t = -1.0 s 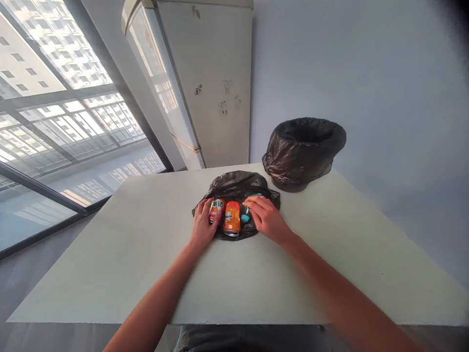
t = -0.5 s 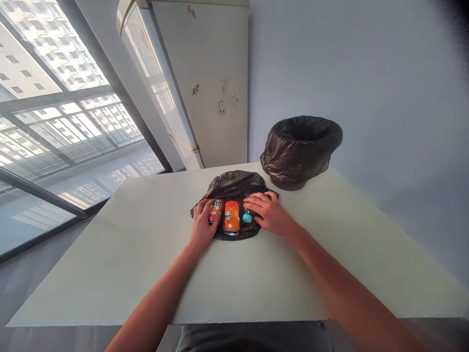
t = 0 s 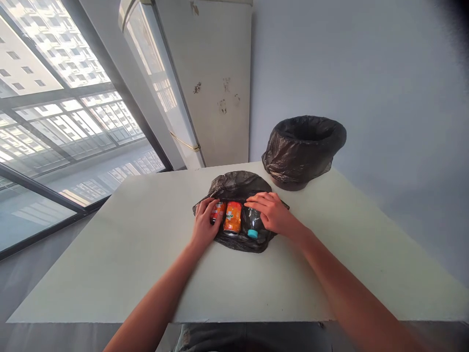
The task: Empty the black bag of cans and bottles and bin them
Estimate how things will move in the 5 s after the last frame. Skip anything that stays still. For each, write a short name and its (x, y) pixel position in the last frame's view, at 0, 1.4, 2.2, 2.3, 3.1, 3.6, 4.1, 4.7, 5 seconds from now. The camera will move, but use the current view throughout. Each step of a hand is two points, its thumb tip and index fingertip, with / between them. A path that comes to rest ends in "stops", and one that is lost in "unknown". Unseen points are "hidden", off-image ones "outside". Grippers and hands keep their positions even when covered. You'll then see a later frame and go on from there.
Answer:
clear plastic bottle with teal cap: (254, 217) (241, 206) (157, 190) (157, 190) (148, 192) (143, 193) stops
orange soda can: (233, 218) (233, 218) (231, 222) (231, 221) (243, 206) (256, 200) (256, 202) (238, 213) (237, 212)
left hand: (222, 211)/(221, 201) (230, 226)/(224, 205) (173, 201)/(159, 197) (173, 201)/(159, 197) (164, 204)/(150, 200) (160, 205)/(143, 203) (156, 208)/(146, 200) (238, 227)/(226, 231) (235, 223)/(229, 231)
right hand: (264, 211)/(245, 206) (248, 215)/(245, 195) (247, 222)/(226, 217) (247, 224)/(225, 216) (250, 209)/(248, 195) (259, 200)/(252, 191) (255, 203)/(250, 195) (237, 220)/(239, 202) (236, 218)/(240, 204)

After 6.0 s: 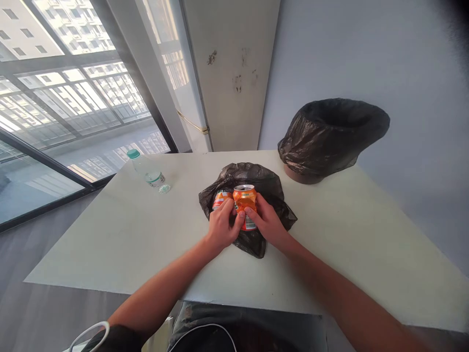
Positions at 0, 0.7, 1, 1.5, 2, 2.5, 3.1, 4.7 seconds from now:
orange soda can: (245, 205) (245, 207) (245, 207) (247, 205) (244, 207) (244, 208) (244, 209) (237, 198)
left hand: (242, 210)/(233, 219) (238, 208)/(236, 221) (237, 208)/(235, 223) (230, 204)/(232, 212) (237, 206)/(230, 221) (236, 207)/(233, 223) (239, 206)/(228, 222) (234, 203)/(228, 188)
right hand: (245, 206)/(243, 197) (246, 205)/(240, 198) (247, 205)/(241, 200) (255, 196)/(243, 202) (254, 197)/(242, 207) (255, 199)/(241, 205) (248, 204)/(243, 200) (257, 196)/(250, 183)

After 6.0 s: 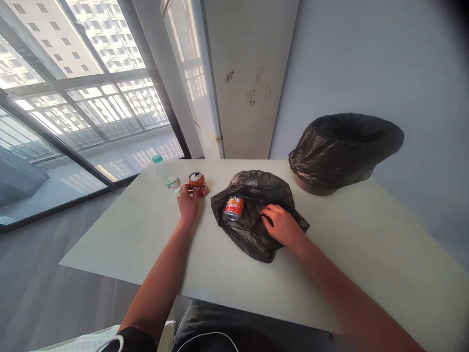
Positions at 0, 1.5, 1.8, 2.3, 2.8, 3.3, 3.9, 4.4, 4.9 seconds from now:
orange soda can: (199, 184) (195, 182) (195, 183) (225, 191) (254, 214) (254, 215) (257, 212) (253, 216) (254, 216)
left hand: (197, 189)/(195, 189) (195, 187)/(196, 193) (196, 187)/(198, 194) (219, 195)/(210, 208) (248, 210)/(246, 224) (246, 213)/(240, 228) (239, 206)/(236, 222) (246, 211)/(239, 226) (245, 211)/(239, 226)
right hand: (264, 216)/(259, 217) (258, 221)/(250, 224) (258, 221)/(250, 224) (257, 216)/(256, 201) (257, 212)/(254, 203) (256, 214)/(252, 210) (268, 203)/(255, 200) (264, 205)/(253, 203) (265, 205)/(251, 204)

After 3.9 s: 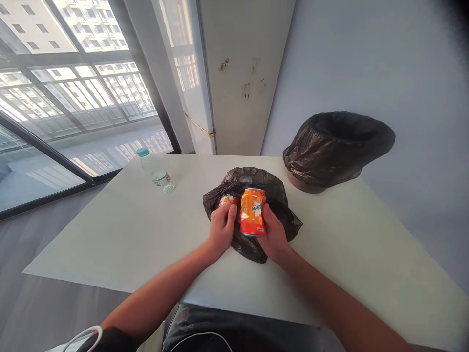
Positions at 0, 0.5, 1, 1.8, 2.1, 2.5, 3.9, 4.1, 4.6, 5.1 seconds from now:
orange soda can: (253, 211) (249, 216) (250, 216) (250, 205) (253, 211) (248, 201) (182, 182) stops
left hand: (235, 205)/(230, 221) (241, 211)/(234, 226) (241, 211)/(234, 227) (249, 218)/(241, 199) (255, 228)/(245, 202) (247, 216)/(239, 196) (187, 181)/(181, 180) (193, 183)/(181, 179) stops
right hand: (265, 202)/(250, 198) (261, 204)/(249, 201) (261, 204)/(246, 202) (256, 212)/(250, 201) (251, 220)/(250, 202) (257, 206)/(252, 196) (247, 220)/(247, 223) (247, 221)/(247, 223) (244, 224)/(244, 225) (244, 224)/(244, 226)

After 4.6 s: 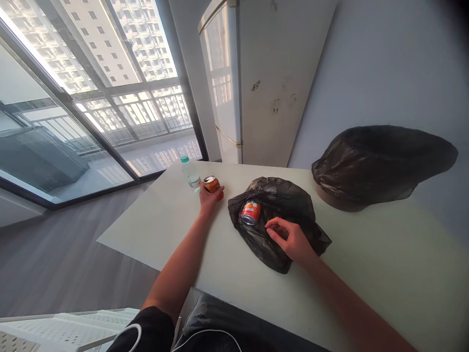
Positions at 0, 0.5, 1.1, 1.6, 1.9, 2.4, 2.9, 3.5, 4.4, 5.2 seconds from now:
orange soda can: (251, 212) (251, 212) (251, 212) (256, 211) (266, 223) (273, 216) (273, 212) (271, 213) (272, 211) (281, 212)
left hand: (222, 187)/(212, 184) (221, 189)/(211, 181) (221, 186)/(205, 177) (263, 211)/(262, 195) (255, 204)/(255, 203) (250, 199)/(251, 193) (270, 219)/(259, 226) (267, 215)/(262, 224) (258, 207)/(256, 221) (276, 226)/(267, 203)
right hand: (267, 229)/(267, 231) (267, 229)/(267, 232) (274, 229)/(261, 227) (293, 215)/(285, 195) (284, 224)/(265, 212) (273, 226)/(276, 209) (279, 213)/(277, 212) (275, 218)/(272, 213) (280, 213)/(271, 209) (286, 219)/(292, 199)

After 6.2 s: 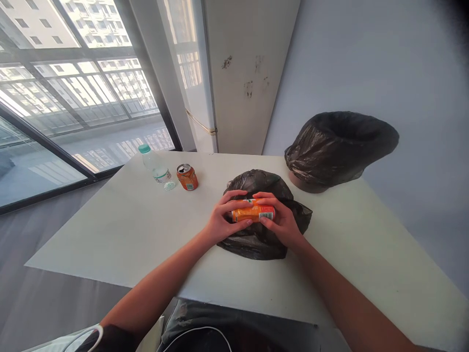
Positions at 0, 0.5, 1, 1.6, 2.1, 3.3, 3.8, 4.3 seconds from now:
orange soda can: (253, 210) (252, 212) (253, 212) (251, 211) (252, 209) (246, 206) (181, 194) (175, 200)
left hand: (252, 222)/(253, 207) (253, 223)/(255, 211) (252, 223)/(254, 215) (251, 219)/(252, 216) (243, 216)/(246, 203) (243, 223)/(239, 187) (188, 190)/(179, 176) (180, 202)/(169, 189)
right hand: (260, 217)/(258, 205) (255, 220)/(254, 211) (256, 220)/(257, 216) (256, 216)/(256, 216) (263, 217)/(260, 201) (265, 206)/(257, 199) (260, 214)/(257, 218) (263, 210)/(254, 210)

